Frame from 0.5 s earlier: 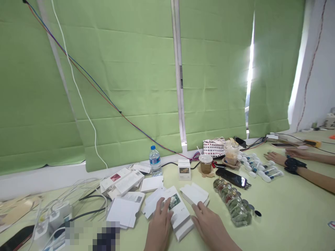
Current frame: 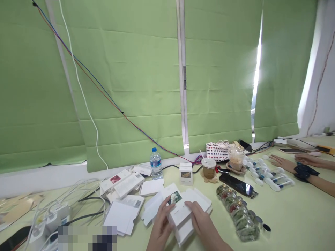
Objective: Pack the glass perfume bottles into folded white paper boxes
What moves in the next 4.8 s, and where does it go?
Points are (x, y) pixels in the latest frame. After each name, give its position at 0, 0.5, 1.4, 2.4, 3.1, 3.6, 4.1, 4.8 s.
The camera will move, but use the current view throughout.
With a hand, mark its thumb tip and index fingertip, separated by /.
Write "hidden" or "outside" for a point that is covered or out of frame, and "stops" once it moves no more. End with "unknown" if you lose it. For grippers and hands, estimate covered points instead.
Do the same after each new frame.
white perfume box with flower picture: (178, 208) (174, 203) (172, 204) (176, 207) (175, 208) (176, 205) (181, 215) (181, 224)
left hand: (173, 222)/(175, 207) (174, 224)/(169, 207) (173, 221)/(168, 206) (177, 228)/(176, 211) (177, 229)/(175, 217) (165, 219)/(158, 196) (180, 232)/(178, 209) (176, 231)/(172, 210)
right hand: (194, 214)/(183, 205) (195, 209)/(188, 206) (192, 225)/(186, 201) (190, 217)/(184, 199) (192, 219)/(184, 205) (190, 218)/(184, 207) (188, 228)/(188, 201) (193, 220)/(190, 214)

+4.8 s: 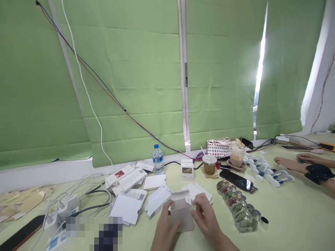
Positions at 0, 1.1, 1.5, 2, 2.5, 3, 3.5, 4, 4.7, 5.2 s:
white perfume box with flower picture: (182, 215) (174, 208) (178, 210) (178, 214) (183, 213) (181, 216) (186, 218) stops
white folded paper insert: (199, 192) (198, 178) (198, 174) (191, 190) (187, 191) (184, 193) (186, 194) (188, 189) (187, 193) (186, 194)
left hand: (177, 221)/(174, 202) (170, 215)/(160, 194) (173, 217)/(165, 195) (173, 217)/(166, 195) (173, 220)/(171, 196) (173, 218)/(169, 195) (177, 223)/(174, 197) (178, 225)/(176, 197) (179, 225)/(173, 196) (179, 221)/(170, 195)

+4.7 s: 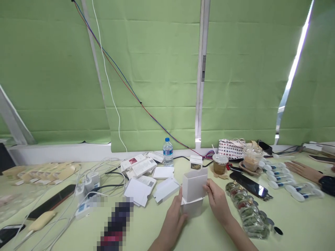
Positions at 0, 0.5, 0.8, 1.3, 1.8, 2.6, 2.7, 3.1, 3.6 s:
white perfume box with flower picture: (193, 208) (192, 208) (192, 208) (191, 205) (188, 201) (191, 207) (191, 209) (190, 206) (188, 203)
left hand: (184, 214)/(180, 187) (184, 210)/(177, 186) (184, 211)/(181, 187) (184, 210)/(182, 189) (182, 208)/(183, 191) (184, 213)/(186, 195) (184, 214)/(187, 196) (182, 212)/(184, 194) (181, 201)/(179, 190)
right hand: (206, 185)/(207, 193) (205, 187)/(204, 194) (204, 186)/(204, 193) (201, 190)/(198, 195) (199, 193)/(194, 181) (201, 198)/(193, 200) (201, 197)/(194, 203) (193, 197)/(194, 202) (194, 198)/(195, 204)

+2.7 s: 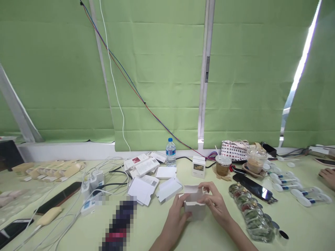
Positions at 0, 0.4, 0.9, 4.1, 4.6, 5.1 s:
white perfume box with flower picture: (195, 208) (194, 206) (191, 203) (191, 193) stops
left hand: (187, 213)/(190, 196) (186, 211)/(187, 194) (184, 200)/(182, 189) (202, 229)/(203, 229) (202, 229)/(207, 238) outside/(230, 243)
right hand: (205, 198)/(197, 203) (197, 197)/(197, 202) (197, 198)/(198, 204) unknown

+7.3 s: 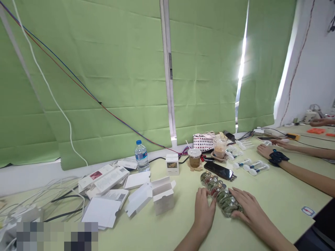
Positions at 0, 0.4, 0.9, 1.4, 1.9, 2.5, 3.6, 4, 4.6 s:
white perfume box with flower picture: (164, 199) (164, 199) (164, 199) (164, 199) (164, 199) (164, 199) (161, 196) (168, 199) (169, 204)
round glass perfume bottle, greenish: (230, 208) (227, 204) (225, 203) (228, 206) stops
round glass perfume bottle, yellowish: (206, 178) (206, 178) (206, 178) (201, 173) stops
left hand: (213, 201)/(213, 198) (213, 203)/(215, 204) (199, 184)/(198, 176) (198, 178)/(199, 170) (199, 189)/(201, 187) (217, 220)/(218, 221) (170, 199)/(149, 190) (165, 199)/(163, 189) (158, 200)/(171, 196)
right hand: (233, 209)/(228, 189) (231, 206)/(224, 189) (228, 205)/(224, 186) (236, 203)/(233, 186) (251, 205)/(242, 192) (247, 204)/(242, 204) (251, 206)/(247, 204) stops

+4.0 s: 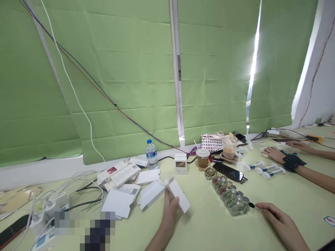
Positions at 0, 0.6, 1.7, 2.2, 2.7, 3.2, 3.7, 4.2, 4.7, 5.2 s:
white perfume box with flower picture: (178, 195) (179, 199) hidden (170, 194) (166, 203) (162, 196) stops
round glass perfume bottle, greenish: (239, 207) (239, 207) (238, 206) (230, 219) (207, 217) (206, 218) (199, 218) (199, 216) (191, 210) (190, 211)
silver perfume cap with black top: (251, 206) (251, 206) (251, 206) (251, 206) (251, 206) (251, 206) (251, 206) (251, 205) (233, 219) (224, 235)
left hand: (175, 194)/(172, 185) (168, 194)/(180, 192) unknown
right hand: (263, 209)/(258, 207) (263, 210)/(258, 208) (242, 201)/(241, 199) (237, 217)/(233, 211) (218, 220)/(209, 207) (216, 221)/(206, 207) (232, 214)/(228, 204) (249, 206)/(250, 205) (233, 223)/(228, 218) (226, 241)/(220, 233)

